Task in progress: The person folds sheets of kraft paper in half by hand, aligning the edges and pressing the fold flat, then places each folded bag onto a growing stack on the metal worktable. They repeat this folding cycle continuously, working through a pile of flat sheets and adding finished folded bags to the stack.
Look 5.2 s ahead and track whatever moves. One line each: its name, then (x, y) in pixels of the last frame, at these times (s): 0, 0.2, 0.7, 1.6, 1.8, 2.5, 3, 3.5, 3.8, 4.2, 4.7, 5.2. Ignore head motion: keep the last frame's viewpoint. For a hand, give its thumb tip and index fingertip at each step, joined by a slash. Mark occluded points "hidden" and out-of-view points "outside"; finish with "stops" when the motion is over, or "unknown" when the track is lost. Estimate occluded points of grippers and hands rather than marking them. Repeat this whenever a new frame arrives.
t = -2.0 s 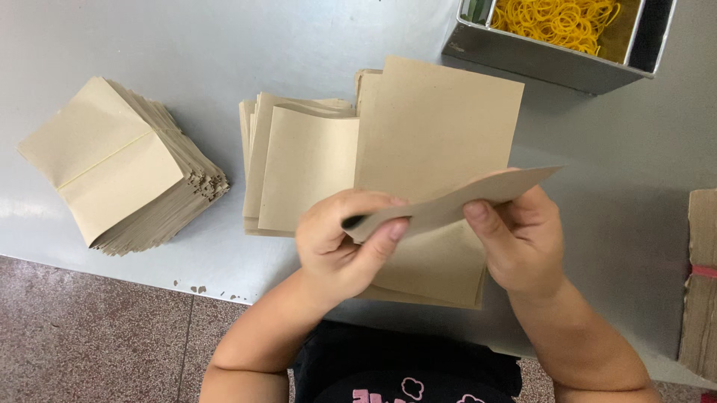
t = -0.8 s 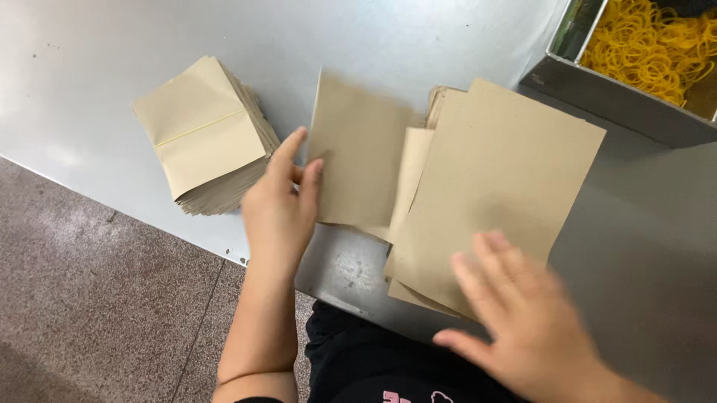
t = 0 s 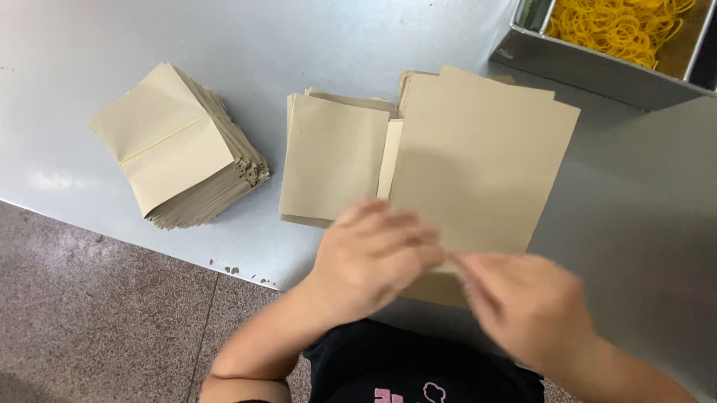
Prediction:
kraft paper sheet: (482, 179) (477, 211) (476, 206) (217, 124) (303, 205) (472, 234) (511, 272) (380, 223) (334, 166) (330, 173) stops
kraft paper sheet: hidden hidden hidden (463, 179) (459, 174) (469, 172) (469, 172) (469, 172) (474, 182) (470, 183) (469, 209) (426, 206)
left hand: (420, 263)/(434, 243) (438, 252)/(377, 123) (439, 217)/(434, 179) (220, 196)/(207, 160) (310, 214)/(288, 192) (414, 234)/(413, 221) (416, 323)/(379, 326) (330, 214)/(314, 185) (312, 171)/(294, 132) (343, 199)/(329, 151) (429, 249)/(367, 159) (453, 258)/(394, 130)
right hand: (462, 280)/(461, 256) (521, 268)/(529, 248) (549, 233)/(547, 209) (438, 277)/(420, 248) (433, 298)/(422, 267) (531, 233)/(549, 197) (621, 198)/(618, 221) (482, 278)/(502, 213) (439, 313)/(445, 241) (435, 301)/(440, 245) (481, 278)/(478, 253) (513, 240)/(526, 206)

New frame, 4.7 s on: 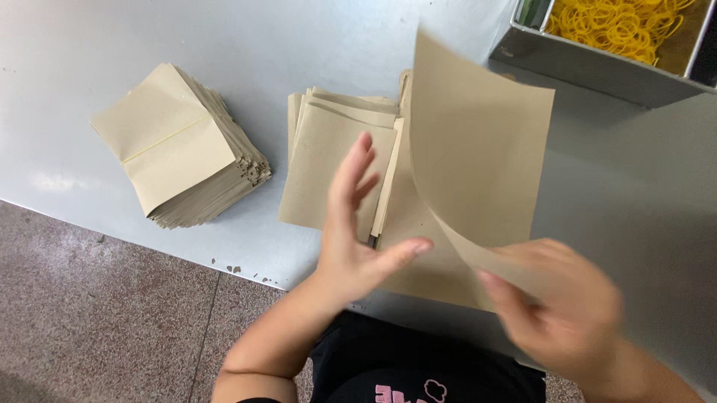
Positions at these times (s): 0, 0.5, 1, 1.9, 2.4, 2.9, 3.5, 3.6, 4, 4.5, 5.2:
kraft paper sheet: (470, 207) (428, 204) (482, 216) (533, 230) (438, 203) (342, 176) (334, 176) stops
kraft paper sheet: hidden (462, 181) (462, 181) (462, 181) (462, 181) (462, 181) (462, 181) (462, 181) (465, 179) (506, 279) (470, 286)
left hand: (430, 248)/(368, 158) (455, 257)/(395, 129) (459, 244)/(456, 173) (477, 252)/(482, 224) (485, 329)/(504, 317) (294, 204)/(273, 178) (405, 301)/(408, 259) (407, 305)/(417, 272) (415, 281)/(413, 262) (438, 305)/(452, 245) (442, 280)/(440, 274)
right hand: (483, 276)/(480, 251) (514, 238)/(528, 204) (533, 228)/(551, 185) (544, 233)/(541, 213) (579, 248)/(582, 231) (499, 299)/(529, 268) (442, 308)/(445, 286) (442, 308)/(443, 284) (443, 297)/(444, 276) (521, 275)/(543, 228) (483, 288)/(493, 264)

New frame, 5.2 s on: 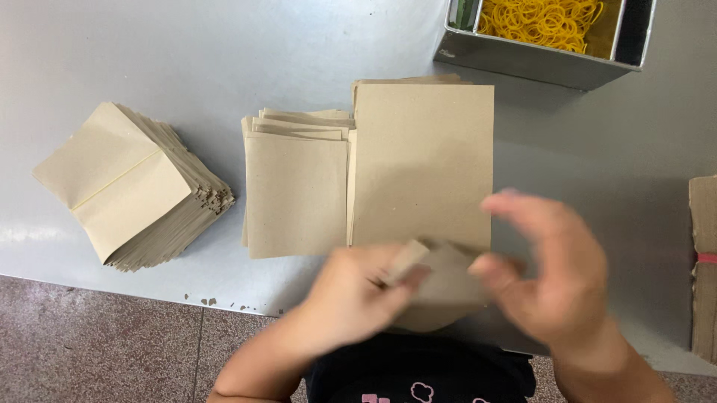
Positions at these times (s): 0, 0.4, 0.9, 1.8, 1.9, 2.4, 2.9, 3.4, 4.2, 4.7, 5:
kraft paper sheet: (443, 285) (596, 265) (312, 205) (304, 199) (304, 199) (304, 199) (304, 199) (304, 199) hidden hidden hidden
kraft paper sheet: (423, 179) (423, 179) (423, 179) (399, 254) (443, 270) (449, 223) (464, 318) (448, 316) (307, 206) stops
left hand: (421, 281)/(418, 275) (411, 352)/(392, 344) (276, 195)/(237, 156) (421, 321)/(373, 185) (431, 319)/(417, 225) (422, 249)/(408, 206) (456, 337)/(453, 327) (395, 319)/(411, 291) (387, 311)/(392, 254) (383, 295)/(383, 272) (381, 293)/(385, 270)
right hand: (461, 282)/(468, 257) (587, 214)/(602, 211) (417, 306)/(427, 269) (505, 304)/(505, 291) (518, 267)/(523, 247) (469, 224)/(468, 202) (481, 289)/(504, 287) (469, 319)/(490, 281) (429, 309)/(429, 285) (429, 306)/(422, 281) (414, 312)/(413, 269)

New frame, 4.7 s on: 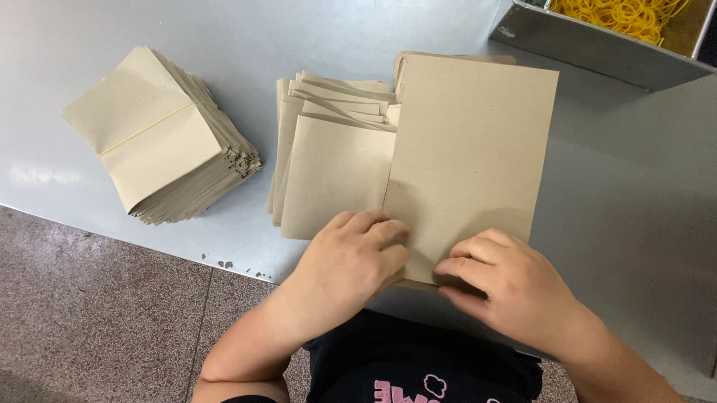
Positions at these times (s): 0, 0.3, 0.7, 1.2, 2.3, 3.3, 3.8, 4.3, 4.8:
kraft paper sheet: (466, 174) (466, 172) (426, 242) (488, 259) (506, 305) (336, 163) (328, 162) stops
kraft paper sheet: hidden hidden (466, 171) (466, 171) (466, 171) (466, 171) (466, 171) (467, 166) (506, 267)
left hand: (398, 280)/(401, 257) (396, 277)/(404, 255) (441, 294)/(449, 211) (447, 276)/(466, 233) (429, 328)/(414, 325) (340, 239)/(340, 185) (407, 300)/(416, 269) (417, 256)/(415, 225) (439, 290)/(449, 234)
right hand: (443, 297)/(440, 271) (427, 301)/(432, 258) (514, 283)/(528, 265) (531, 249)/(536, 219) (574, 240)/(588, 242) (442, 300)/(448, 268) (444, 298)/(445, 260) (455, 287)/(460, 268) (550, 258)/(576, 206)

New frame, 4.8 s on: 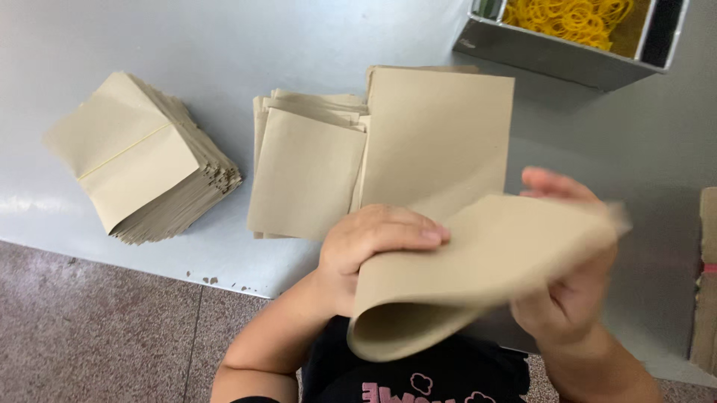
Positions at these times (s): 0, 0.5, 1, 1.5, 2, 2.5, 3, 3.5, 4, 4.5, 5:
kraft paper sheet: (476, 263) (438, 228) (500, 274) (343, 217) (307, 187) (307, 187) (307, 187) (307, 187) (307, 187) (307, 187) hidden
kraft paper sheet: (437, 151) (437, 151) (437, 151) (437, 151) (437, 151) (436, 176) (442, 252) (439, 215) (448, 306) (421, 284) (310, 183)
left hand: (423, 292)/(427, 236) (395, 228)/(386, 209) (422, 323)/(384, 322) (301, 230)/(293, 202) (354, 271)/(353, 225) (382, 286)/(381, 273) (418, 272)/(423, 206) (403, 236)/(393, 204) (426, 301)/(390, 305) (366, 277)/(373, 226) (299, 202)/(273, 161)
right hand: (523, 253)/(542, 201) (488, 220)/(477, 212) (558, 211)/(558, 218) (442, 263)/(477, 237) (422, 306)/(432, 279) (421, 292)/(417, 271) (494, 260)/(515, 223) (481, 217)/(463, 208) (463, 247)/(473, 248) (465, 264)/(496, 236) (420, 305)/(420, 274)

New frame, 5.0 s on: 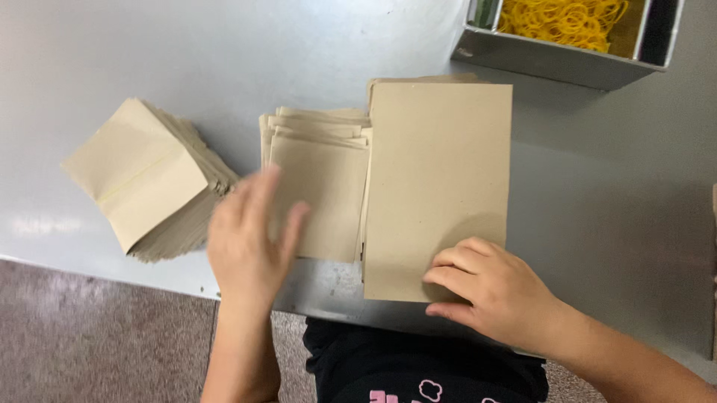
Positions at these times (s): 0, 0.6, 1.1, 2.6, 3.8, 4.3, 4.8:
kraft paper sheet: (437, 190) (437, 190) (437, 190) (437, 190) (442, 179) (432, 231) (441, 224)
left hand: (308, 215)/(280, 177) (361, 285)/(363, 274) (310, 239)/(310, 234) unknown
right hand: (432, 313)/(431, 282) (396, 301)/(396, 276) (352, 262)/(357, 252) outside (442, 306)/(448, 272) (468, 257)/(485, 205) (476, 224)/(467, 208)

